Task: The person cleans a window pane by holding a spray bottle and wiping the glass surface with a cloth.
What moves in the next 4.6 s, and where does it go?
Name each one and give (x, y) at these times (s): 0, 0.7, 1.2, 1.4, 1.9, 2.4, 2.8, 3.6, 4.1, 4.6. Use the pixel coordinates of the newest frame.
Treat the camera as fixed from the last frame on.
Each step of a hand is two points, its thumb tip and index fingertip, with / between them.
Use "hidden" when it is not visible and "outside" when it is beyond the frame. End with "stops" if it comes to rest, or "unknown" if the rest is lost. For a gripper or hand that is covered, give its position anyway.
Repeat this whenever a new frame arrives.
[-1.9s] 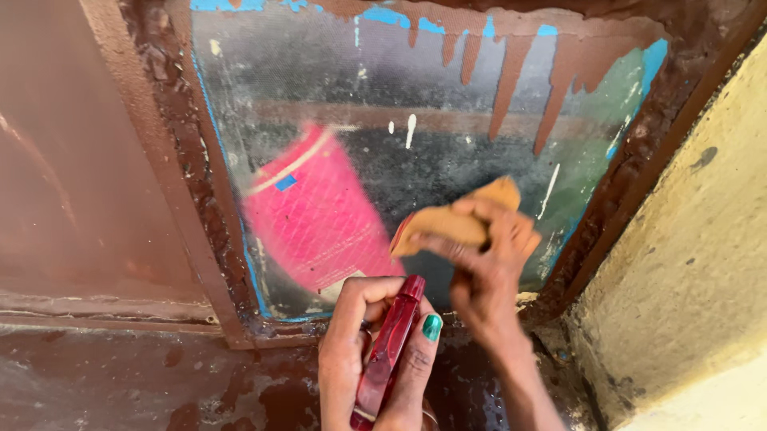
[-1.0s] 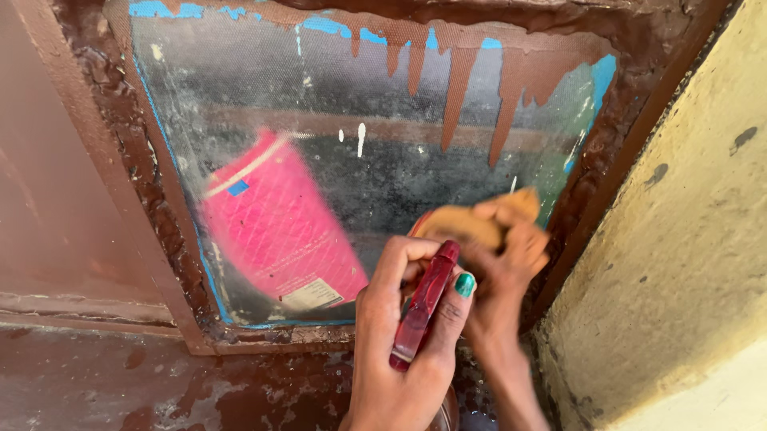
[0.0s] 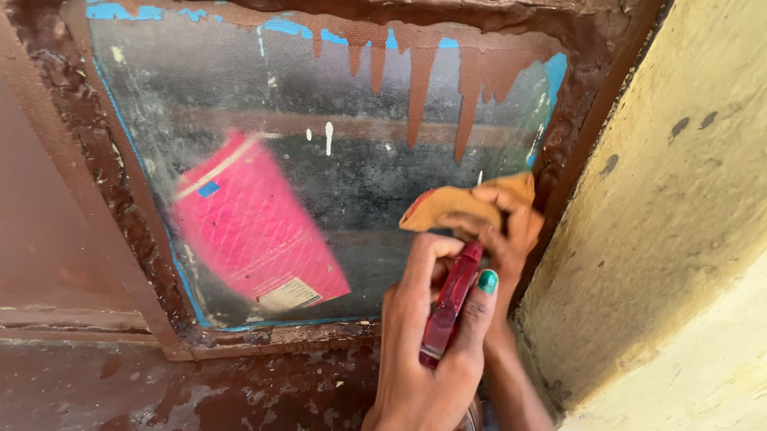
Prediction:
orange cloth: (470, 206) (454, 276) (420, 256) (433, 212) (405, 229) (423, 256) (445, 264) (410, 254) (377, 283) (317, 301)
amber spray bottle with red nozzle: (447, 341) (394, 363) (371, 368) (348, 379) (328, 388) (339, 395) (363, 398) (321, 412) (280, 408) (216, 420)
left hand: (493, 280)/(467, 271) (430, 306)/(412, 293) (406, 306)/(390, 291) (385, 315)/(366, 296) (365, 319)/(347, 301) (378, 328)/(360, 310) (404, 336)/(385, 319) (358, 343)/(341, 327) (317, 339)/(297, 325) (256, 354)/(236, 339)
right hand: (453, 235)/(448, 226) (422, 298)/(423, 291) (395, 284)/(397, 267) (430, 241)/(407, 216) (404, 253)/(378, 241) (417, 289)/(383, 273) (440, 282)/(420, 272) (405, 277)/(386, 266) (344, 308)/(342, 307) (287, 323)/(287, 309)

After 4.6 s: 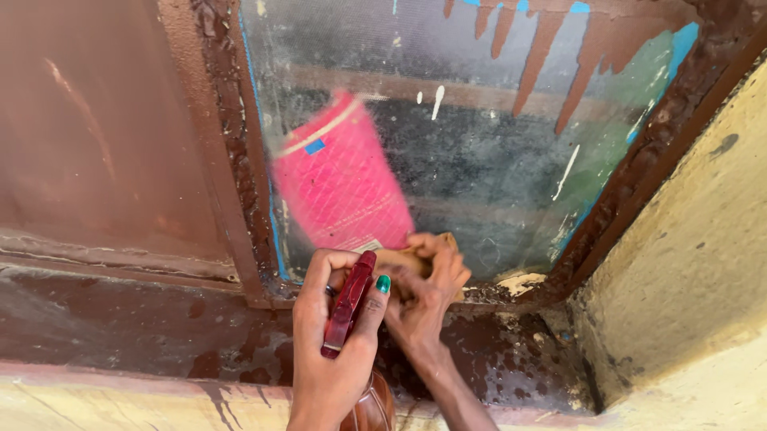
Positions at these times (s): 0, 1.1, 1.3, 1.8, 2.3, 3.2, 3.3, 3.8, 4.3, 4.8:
orange cloth: (410, 259) (320, 259) (296, 214) (292, 189) (326, 193) (352, 275) (361, 248) (381, 254) (368, 258) (281, 227)
amber spray bottle with red nozzle: (349, 341) (218, 340) (196, 347) (159, 353) (143, 379) outside outside outside outside outside
left hand: (378, 291)/(364, 276) (259, 286)/(243, 270) (245, 292)/(229, 274) (217, 297)/(201, 275) (204, 315)/(185, 288) (266, 413)/(239, 390) (267, 425)/(245, 400) outside/(280, 415) (282, 404)/(279, 377) (206, 374)/(204, 354)
right hand: (381, 276)/(384, 262) (287, 296)/(277, 269) (277, 255)/(260, 224) (280, 229)/(257, 209) (321, 225)/(286, 201) (354, 311)/(318, 294) (376, 286)/(335, 268) (377, 277)/(349, 263) (355, 280)/(331, 268) (252, 261)/(245, 234)

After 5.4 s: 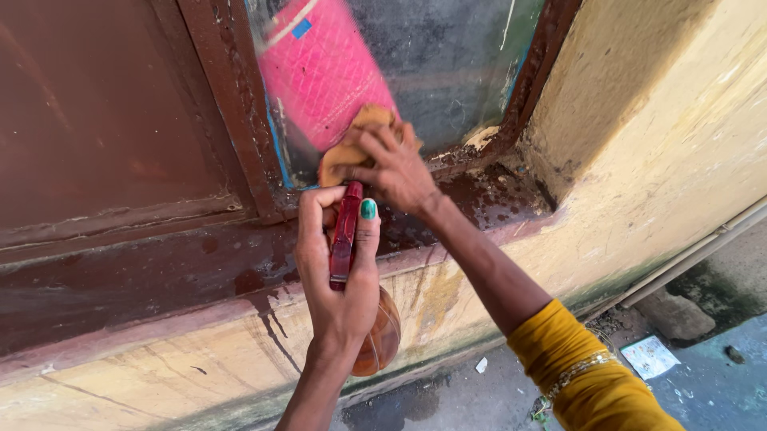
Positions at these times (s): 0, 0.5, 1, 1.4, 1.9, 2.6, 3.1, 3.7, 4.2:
orange cloth: (362, 146) (411, 153) (466, 139) (497, 94) (535, 61) (516, 119) (509, 112) (502, 120) (475, 131)
amber spray bottle with red nozzle: (348, 279) (418, 261) (508, 231) (543, 215) (565, 192) (583, 187) (568, 189) (542, 199) (522, 203)
left hand: (372, 207)/(356, 203) (434, 189)/(415, 188) (523, 170)/(504, 170) (553, 158)/(538, 160) (574, 143)/(560, 141) (596, 136)/(580, 140) (576, 138)/(560, 139) (546, 149)/(530, 149) (527, 151)/(511, 151)
right hand: (360, 181)/(333, 167) (402, 182)/(388, 166) (462, 165)/(447, 155) (497, 120)/(476, 107) (525, 84)/(526, 61) (508, 141)/(502, 128) (501, 135)/(496, 121) (502, 137)/(490, 121) (465, 148)/(461, 134)

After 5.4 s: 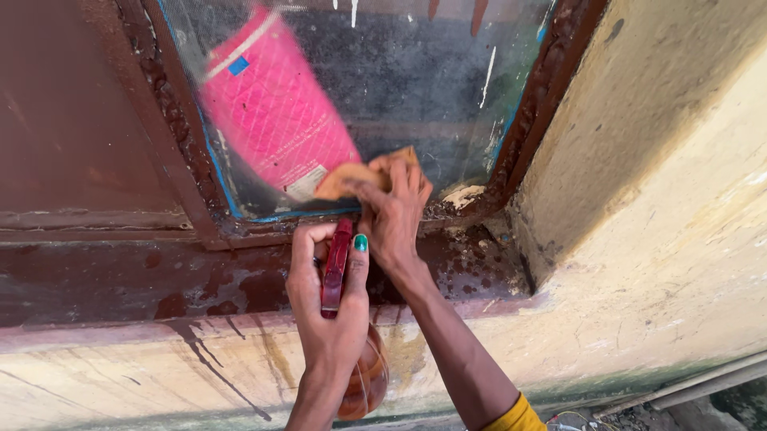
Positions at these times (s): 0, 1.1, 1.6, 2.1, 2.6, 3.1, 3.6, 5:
orange cloth: (369, 176) (322, 164) (295, 182) (279, 204) (272, 212) (246, 202) (238, 196) (229, 186)
amber spray bottle with red nozzle: (340, 314) (269, 334) (246, 337) (225, 345) (207, 349) (186, 353) (162, 356) (140, 369)
left hand: (362, 242)/(344, 235) (293, 258)/(276, 251) (271, 262)/(257, 255) (252, 261)/(233, 256) (233, 266)/(214, 258) (215, 272)/(196, 262) (191, 277)/(168, 264) (174, 286)/(152, 274)
right hand: (365, 197)/(344, 180) (329, 191)/(298, 168) (292, 219)/(268, 190) (250, 236)/(244, 213) (245, 236)/(244, 218) (225, 225)/(210, 207) (232, 222)/(205, 199) (200, 214)/(192, 204)

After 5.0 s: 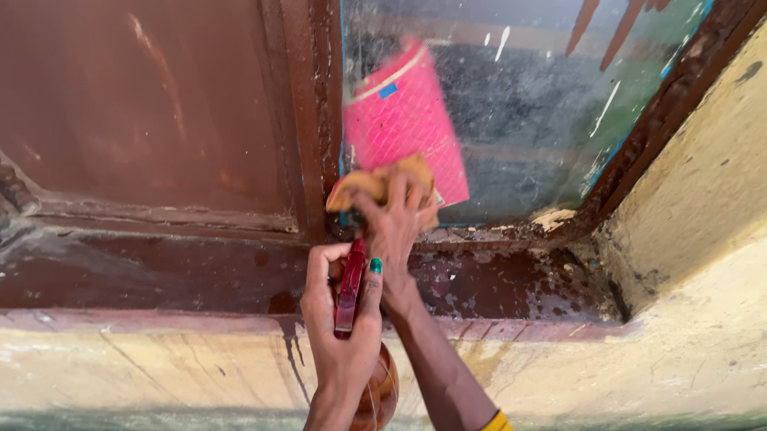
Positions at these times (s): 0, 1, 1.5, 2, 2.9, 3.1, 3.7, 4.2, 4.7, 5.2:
orange cloth: (381, 186) (402, 196) (427, 208) (444, 216) (509, 181) (491, 220) (514, 214) (535, 208) (556, 200) (572, 194)
amber spray bottle with red nozzle: (352, 333) (377, 328) (404, 328) (433, 336) (493, 331) (503, 326) (526, 317) (546, 309) (559, 303) (571, 298)
left hand: (376, 266)/(358, 254) (399, 262)/(385, 249) (428, 266)/(414, 251) (461, 271)/(448, 256) (518, 278)/(506, 262) (528, 274)/(518, 256) (551, 267)/(539, 252) (567, 260)/(556, 246) (581, 260)/(569, 245) (594, 260)/(583, 242)
right hand: (351, 208)/(350, 199) (380, 215)/(376, 203) (401, 235)/(400, 218) (419, 241)/(418, 221) (505, 216)/(487, 183) (466, 237)/(468, 219) (498, 228)/(491, 213) (515, 223)/(511, 208) (545, 218)/(529, 204) (561, 224)/(545, 197)

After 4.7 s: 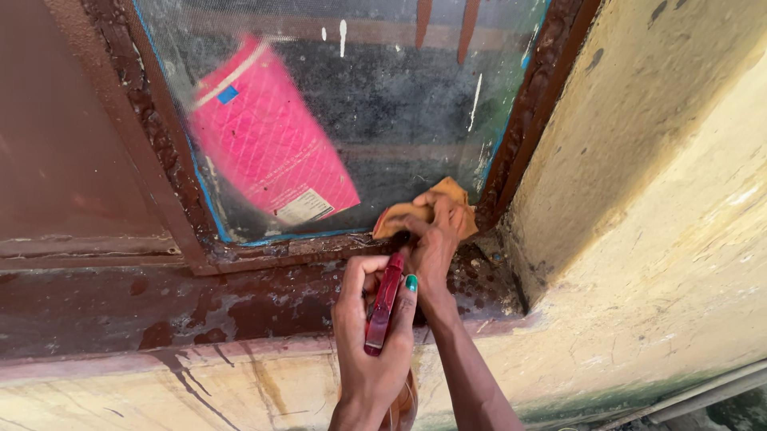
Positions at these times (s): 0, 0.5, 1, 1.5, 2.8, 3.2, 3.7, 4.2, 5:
orange cloth: (424, 211) (439, 203) (456, 189) (446, 179) (371, 211) (358, 202) (340, 188) (321, 194) (288, 238)
amber spray bottle with red nozzle: (382, 341) (397, 333) (403, 331) (399, 331) (334, 341) (322, 351) (292, 363) (271, 368) (231, 380)
left hand: (410, 287)/(397, 271) (425, 285)/(412, 266) (429, 283)/(415, 264) (424, 282)/(412, 263) (359, 279)/(343, 264) (349, 287)/(332, 274) (319, 295)/(300, 283) (298, 300)/(279, 285) (262, 305)/(239, 288)
right hand: (417, 231)/(395, 217) (432, 236)/(410, 209) (454, 223)/(431, 193) (446, 213)/(420, 183) (347, 233)/(342, 215) (347, 224)/(328, 203) (336, 219)/(311, 191) (318, 234)/(289, 203) (257, 264)/(248, 244)

